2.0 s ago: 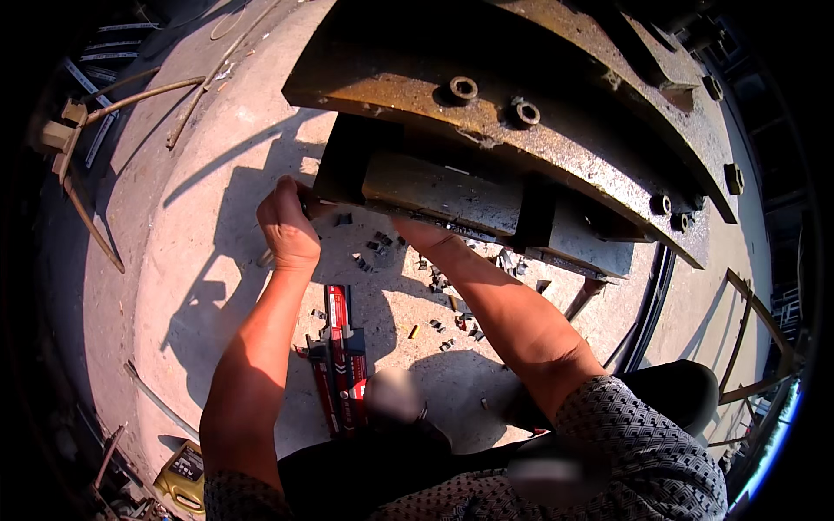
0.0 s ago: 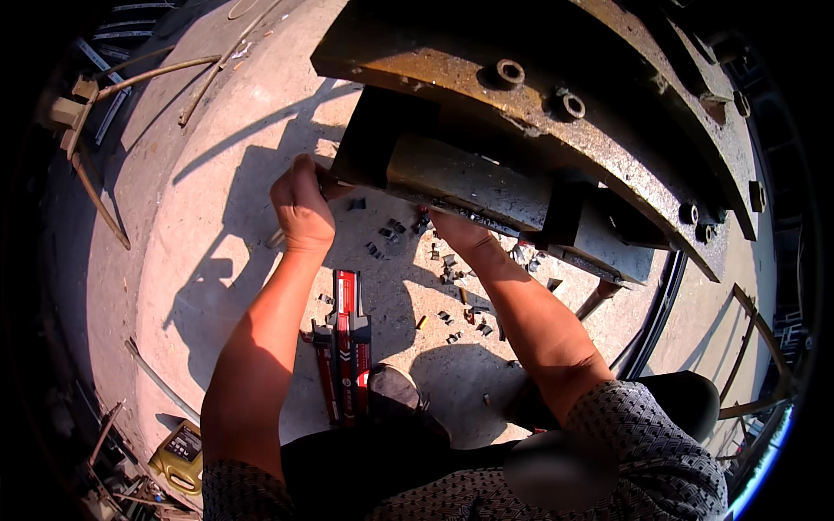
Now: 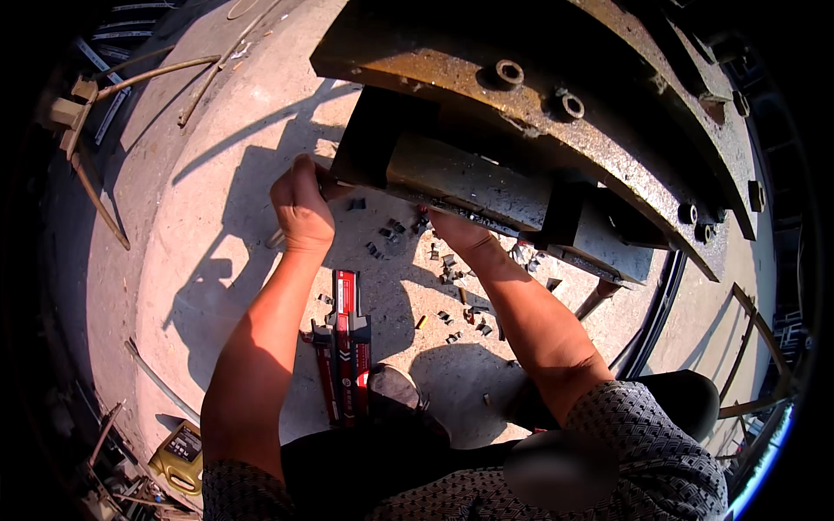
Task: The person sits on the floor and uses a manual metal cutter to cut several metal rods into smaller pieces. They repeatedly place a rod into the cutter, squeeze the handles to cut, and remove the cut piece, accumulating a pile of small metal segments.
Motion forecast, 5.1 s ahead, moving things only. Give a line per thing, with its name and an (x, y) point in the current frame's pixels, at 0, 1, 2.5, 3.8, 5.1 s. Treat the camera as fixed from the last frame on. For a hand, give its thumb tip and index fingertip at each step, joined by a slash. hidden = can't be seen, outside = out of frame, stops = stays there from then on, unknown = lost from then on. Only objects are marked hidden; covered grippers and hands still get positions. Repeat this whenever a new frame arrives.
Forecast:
left hand: (301, 155)/(327, 181) (314, 157)/(318, 168) (300, 153)/(328, 179) (301, 153)/(328, 177) (303, 149)/(323, 161)
right hand: (423, 192)/(431, 167) (404, 182)/(404, 159) (463, 213)/(455, 189) (424, 193)/(428, 170) (449, 311)/(460, 314)

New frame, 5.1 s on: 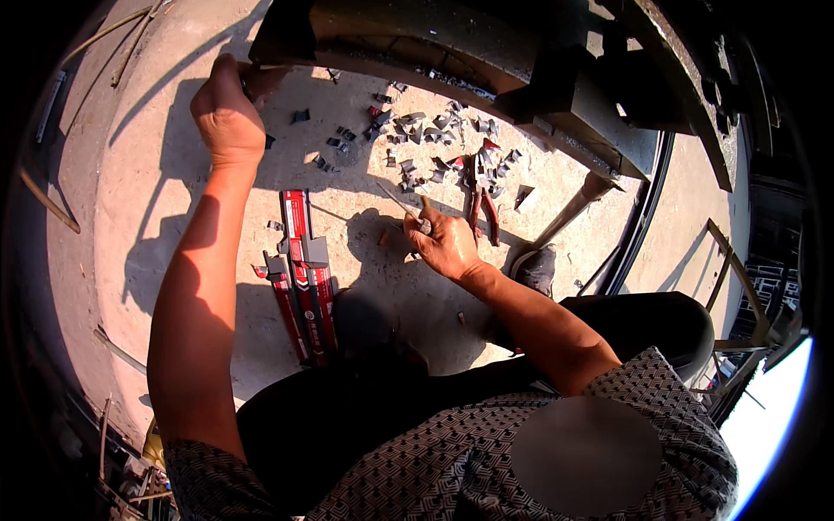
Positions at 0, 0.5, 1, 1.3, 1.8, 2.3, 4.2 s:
red-handled pliers: (480, 198) (486, 199) (481, 187) (472, 168) (458, 125) (442, 101) hidden
wooden-handled screwdriver: (408, 212) (442, 274) stops
left hand: (226, 62)/(250, 72) (229, 62)/(245, 73) (230, 61)/(246, 77) (222, 61)/(253, 78) (314, 146)/(300, 130) (413, 136)/(407, 133) (372, 97)/(373, 87)
right hand: (409, 223)/(422, 227) (458, 232)/(469, 230) (474, 207)/(485, 209) (468, 195)/(481, 199) (437, 161)/(443, 156) (429, 153)/(433, 145) (424, 112)/(423, 97)

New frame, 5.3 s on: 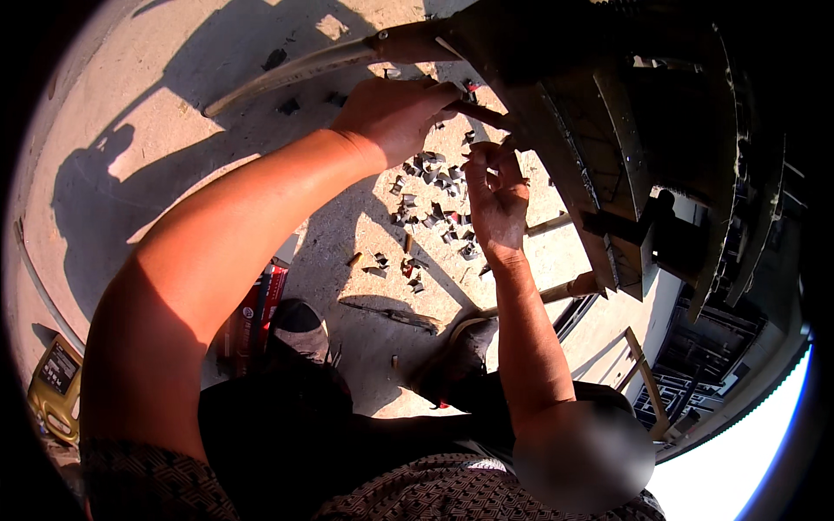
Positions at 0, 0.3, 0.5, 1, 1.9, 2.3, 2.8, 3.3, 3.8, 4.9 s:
left hand: (440, 112)/(451, 97) (440, 108)/(440, 96) (424, 107)/(419, 107) (437, 109)/(448, 93) (432, 110)/(436, 92) (424, 113)/(427, 93) (434, 127)/(446, 113) (457, 154)/(469, 142) (421, 117)/(430, 102) (428, 128)/(432, 112)
right hand: (474, 155)/(470, 150) (474, 158)/(478, 149) (471, 160)/(477, 145) (471, 162)/(477, 142) (459, 169)/(474, 147) (458, 170)/(473, 148) (480, 173)/(486, 158) (491, 173)/(495, 153) (459, 166)/(467, 145) (490, 179)/(489, 160)

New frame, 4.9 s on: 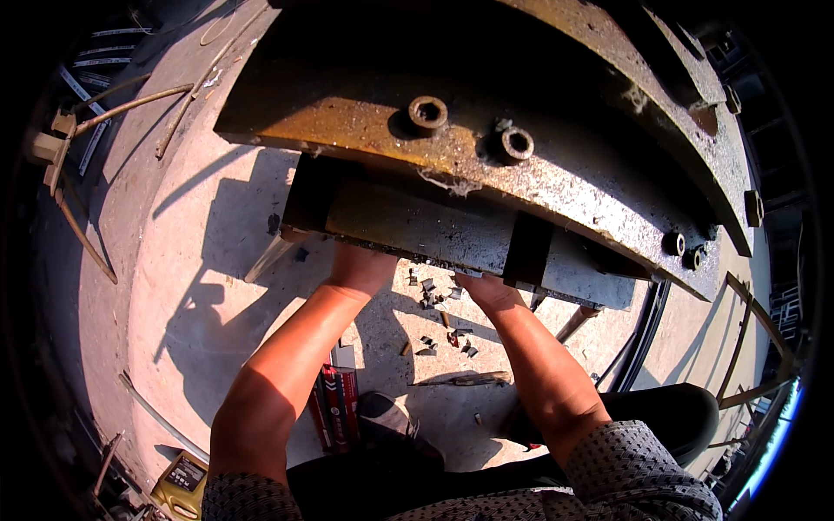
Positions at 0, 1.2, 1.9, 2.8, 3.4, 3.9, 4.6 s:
left hand: (399, 230)/(396, 213) (397, 236)/(395, 217) (394, 231)/(398, 213) (392, 226)/(394, 209) (394, 218)/(394, 208) (394, 198)/(389, 184) (338, 328)/(329, 330)
right hand: (487, 233)/(477, 217) (497, 205)/(464, 191) (469, 220)/(459, 192) (450, 227)/(454, 191) (441, 208)/(443, 172) (440, 184)/(431, 167) (407, 198)/(401, 200)

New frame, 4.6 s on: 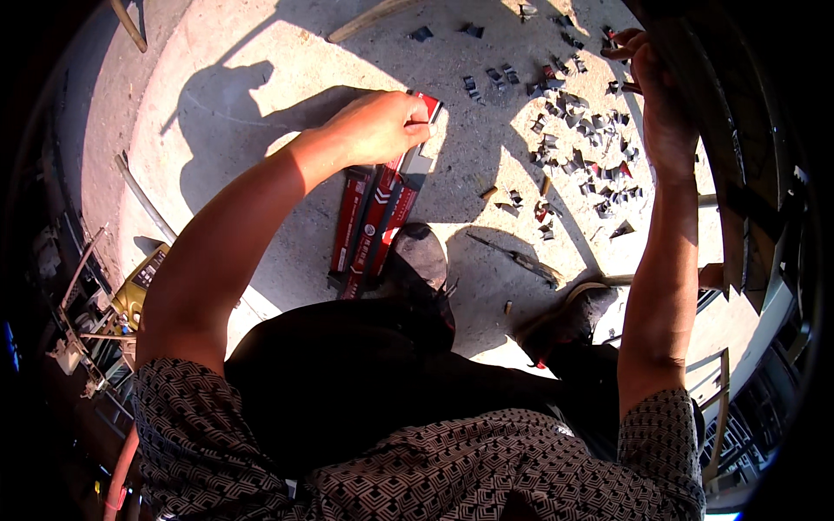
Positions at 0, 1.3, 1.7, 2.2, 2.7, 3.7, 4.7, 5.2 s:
red-handled pliers: hidden hidden hidden (517, 203) (536, 223) hidden (532, 215) (532, 215)
left hand: (429, 133)/(413, 132) (413, 207)/(391, 202) (418, 190)/(389, 186) (407, 50)/(387, 15) (420, 23)/(411, 9) (410, 15)/(396, 8) (387, 96)/(376, 58) (505, 190)/(511, 169)
right hand: (641, 50)/(628, 45) (633, 57)/(624, 42) (590, 76)/(588, 65) (519, 232)/(527, 239) (552, 255)/(562, 249) (630, 262)/(630, 277) (639, 257)/(632, 269) (629, 264)/(630, 271)

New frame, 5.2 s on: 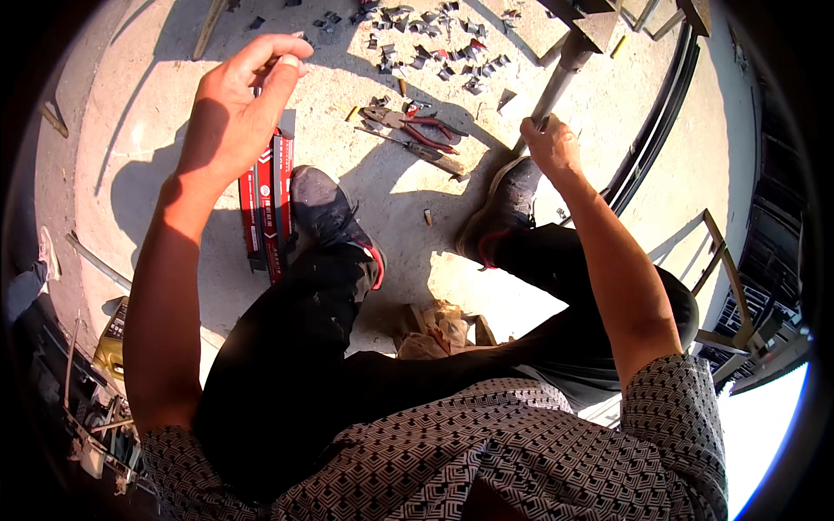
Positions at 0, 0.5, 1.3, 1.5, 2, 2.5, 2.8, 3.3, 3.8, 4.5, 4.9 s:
long metal profile with red film: (267, 189) (267, 189) (267, 189) (267, 189) (267, 189) (267, 189) (267, 189) (271, 143) (272, 147) (277, 154) (282, 151)
left hand: (294, 66)/(302, 55) (325, 125)/(302, 101) (732, 291)/(698, 229) (741, 306)/(713, 251) (719, 265)/(697, 221) (683, 266)/(656, 203) (279, 163)/(262, 180) (300, 232)/(277, 237) (301, 233)/(289, 232) (295, 221)/(269, 218) (287, 218)/(268, 218)
right hand: (527, 121)/(536, 132) outside/(650, 445) (685, 224)/(682, 188) (691, 239)/(688, 207) (691, 276)/(679, 230) (681, 259)/(676, 216) (677, 233)/(680, 206) (666, 207)/(662, 186) (653, 185)/(647, 164) (647, 188)/(645, 169) (646, 184)/(643, 166)

